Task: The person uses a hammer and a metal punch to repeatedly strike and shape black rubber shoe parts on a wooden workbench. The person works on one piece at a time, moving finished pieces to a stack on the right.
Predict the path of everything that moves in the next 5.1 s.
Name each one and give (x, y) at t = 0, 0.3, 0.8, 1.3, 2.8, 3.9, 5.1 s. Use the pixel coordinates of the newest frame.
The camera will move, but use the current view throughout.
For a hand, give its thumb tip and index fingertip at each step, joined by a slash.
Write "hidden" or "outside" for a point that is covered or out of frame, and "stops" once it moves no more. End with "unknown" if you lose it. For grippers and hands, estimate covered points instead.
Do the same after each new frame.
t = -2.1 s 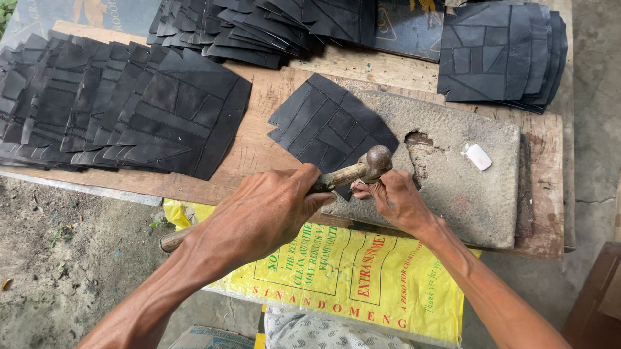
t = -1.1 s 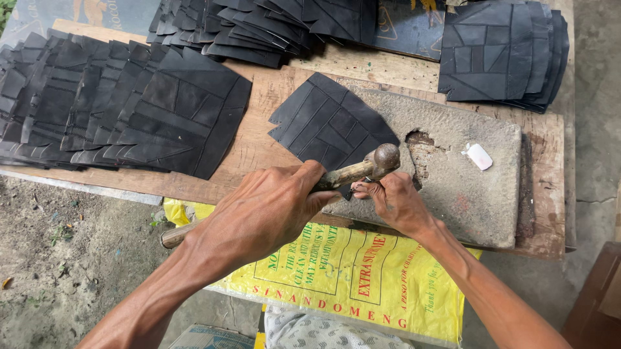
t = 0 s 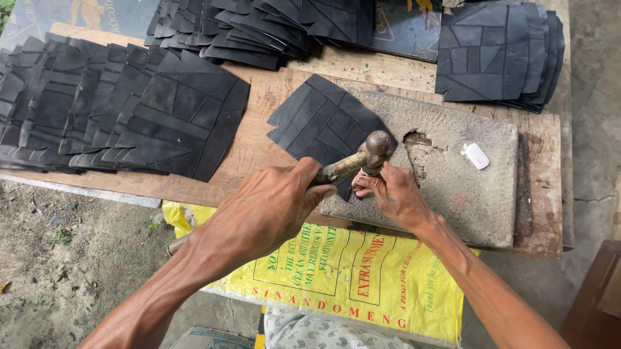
wooden-handled ball-peen hammer: (325, 175) (325, 178) (349, 178) (328, 182) (287, 150) (268, 153) (321, 194)
thin metal punch: (365, 178) (366, 179) (367, 181) (368, 182) (390, 177) (358, 184) (357, 185)
left hand: (333, 191)/(303, 194) (332, 193)/(304, 196) (362, 192)/(336, 185) (333, 197)/(308, 200) (316, 161)/(296, 150) (286, 162)/(265, 171) (321, 209)/(299, 205)
right hand: (361, 178)/(360, 179) (361, 178)/(359, 180) (360, 184)/(357, 185) (371, 171)/(360, 177) (393, 175)/(386, 173) (351, 184)/(348, 188) (352, 191)/(347, 185)

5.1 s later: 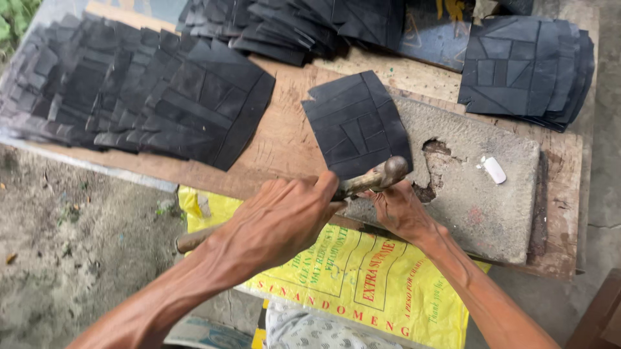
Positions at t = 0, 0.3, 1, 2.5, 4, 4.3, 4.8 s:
wooden-handled ball-peen hammer: (340, 190) (329, 186) (339, 183) (339, 183) (271, 176) (266, 191) (266, 185)
thin metal punch: (371, 185) (371, 185) hidden (373, 183) (403, 167) (411, 150) (437, 132)
black notched rubber shoe piece: (357, 131) (357, 131) (357, 131) (357, 131) (357, 131) (360, 150) (367, 137)
left hand: (339, 205)/(317, 200) (332, 198)/(308, 200) (338, 202)/(317, 195) (339, 195)/(319, 198) (271, 182)/(271, 167) (276, 191)/(267, 172) unknown
right hand: (365, 191)/(361, 184) (369, 181)/(365, 181) (364, 186)/(366, 190) (369, 183)/(364, 179) (400, 163)/(388, 165) (390, 157)/(408, 138) (378, 163)/(413, 118)

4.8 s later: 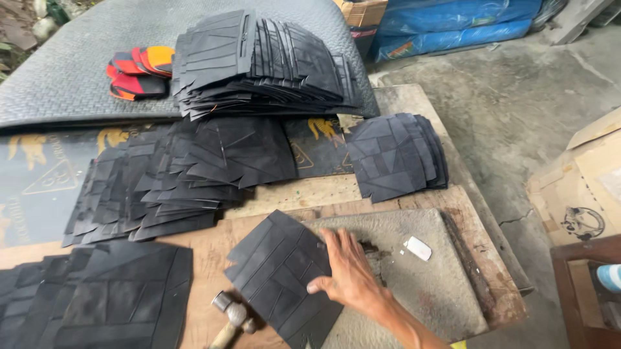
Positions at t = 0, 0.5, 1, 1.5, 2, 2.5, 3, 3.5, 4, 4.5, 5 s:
thin metal punch: (348, 233) (361, 208) (373, 185) (319, 293) (385, 276) (378, 288) (359, 294) (374, 281) (368, 287) (367, 287) (328, 305)
black notched rubber shoe piece: (286, 277) (372, 143) (377, 158) stops
black notched rubber shoe piece: (128, 301) (128, 301) (133, 274) (106, 287) (294, 250) (288, 257) (286, 267) (313, 283) (308, 292) (295, 290) (287, 307)
right hand: (310, 286)/(323, 231) (397, 140)/(399, 143) (369, 193)/(361, 197) (321, 291)/(318, 290) (380, 280)/(380, 273) (371, 296)/(372, 283) (357, 295)/(355, 288) (371, 281)/(370, 276) (366, 288)/(363, 277) (365, 290)/(360, 283) (322, 313)/(320, 314)

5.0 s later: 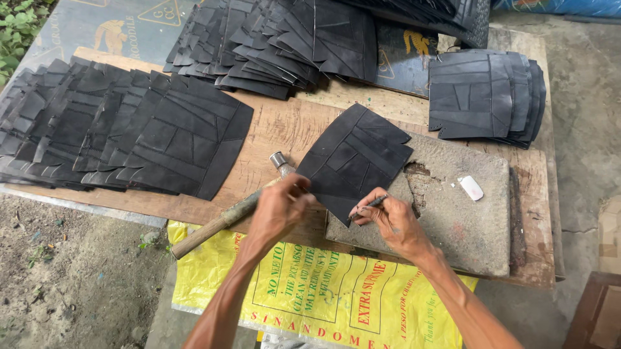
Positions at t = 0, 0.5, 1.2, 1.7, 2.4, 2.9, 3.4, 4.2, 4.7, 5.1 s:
wooden-handled ball-peen hammer: (243, 208) (234, 186) (321, 198) (324, 196) (337, 198) (328, 198) (325, 196) (331, 201) (330, 200) (355, 194)
left hand: (306, 195)/(303, 186) (249, 187)/(236, 191) (335, 219)/(327, 188) (333, 209)/(306, 210) (355, 214)/(337, 206) (337, 211)/(312, 217) (337, 208)/(307, 213) (340, 212)/(317, 217) (342, 212)/(315, 213) (366, 206)/(350, 199)
right hand: (362, 208)/(359, 211) (360, 208)/(355, 211) (358, 211)/(355, 206) (362, 203)/(358, 200) (360, 209)/(358, 207) (359, 200)/(356, 198) (359, 199)/(356, 197) (359, 197)/(358, 199) (361, 195)/(358, 200) (359, 205)/(361, 209)

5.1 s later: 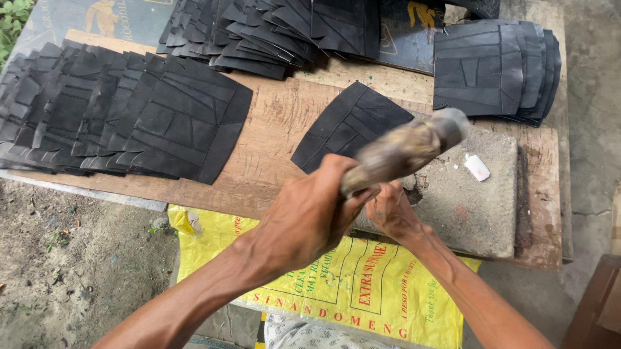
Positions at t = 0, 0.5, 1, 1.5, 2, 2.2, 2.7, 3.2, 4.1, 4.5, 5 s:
wooden-handled ball-peen hammer: (354, 178) (298, 180) (306, 161) (263, 141) (285, 176) (304, 188) (355, 202) (358, 202) (321, 195) (346, 193) (320, 192)
thin metal punch: (373, 184) (378, 180) (367, 195) (364, 195) (364, 196) (361, 197) hidden hidden (367, 192) stops
black notched rubber shoe piece: (353, 132) (361, 140) (374, 155) (370, 149) stops
left hand: (366, 191)/(350, 184) (324, 172)/(304, 170) (328, 167)/(313, 152) (286, 146)/(261, 159) (305, 188)/(286, 193) (320, 208)/(301, 205) (369, 234)/(362, 185) (367, 221)/(346, 206) (330, 212)/(308, 206) (343, 208)/(328, 204) (327, 207)/(307, 206)
right hand: (362, 190)/(364, 195) (375, 177)/(373, 181) (362, 195)/(360, 198) (361, 194)/(357, 197) (357, 198)/(354, 199) (353, 201)/(354, 200) (357, 226)/(356, 202) (351, 213)/(353, 205) (355, 196)/(353, 197) (360, 200)/(355, 199) (358, 189)/(357, 190)

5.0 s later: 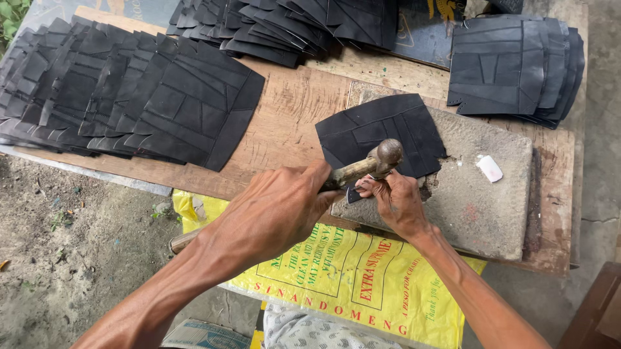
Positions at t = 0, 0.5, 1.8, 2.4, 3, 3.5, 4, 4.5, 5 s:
wooden-handled ball-peen hammer: (330, 181) (352, 180) (337, 151) (311, 154) (281, 103) (308, 80) (294, 73) (310, 159) (370, 185)
thin metal punch: (374, 179) hidden (373, 180) (394, 182) (434, 197) (381, 183) (377, 180) (376, 182) hidden
black notched rubber shoe piece: (381, 139) (381, 139) (381, 139) (381, 139) (334, 140) (342, 129) (349, 124) stops
left hand: (337, 197)/(317, 196) (359, 201)/(341, 188) (347, 171)/(337, 154) (329, 163)/(318, 160) (287, 124)/(288, 109) (300, 102)/(307, 88) (315, 85)/(291, 87) (329, 171)/(309, 168) (383, 196)/(359, 184)
right hand: (366, 180)/(365, 181) (369, 187)/(366, 190) (365, 183)/(370, 183) (383, 179)/(378, 182) (431, 198)/(423, 195) (376, 184)/(371, 184) (371, 183)/(368, 184) (369, 188)/(366, 186) (369, 188)/(364, 189)

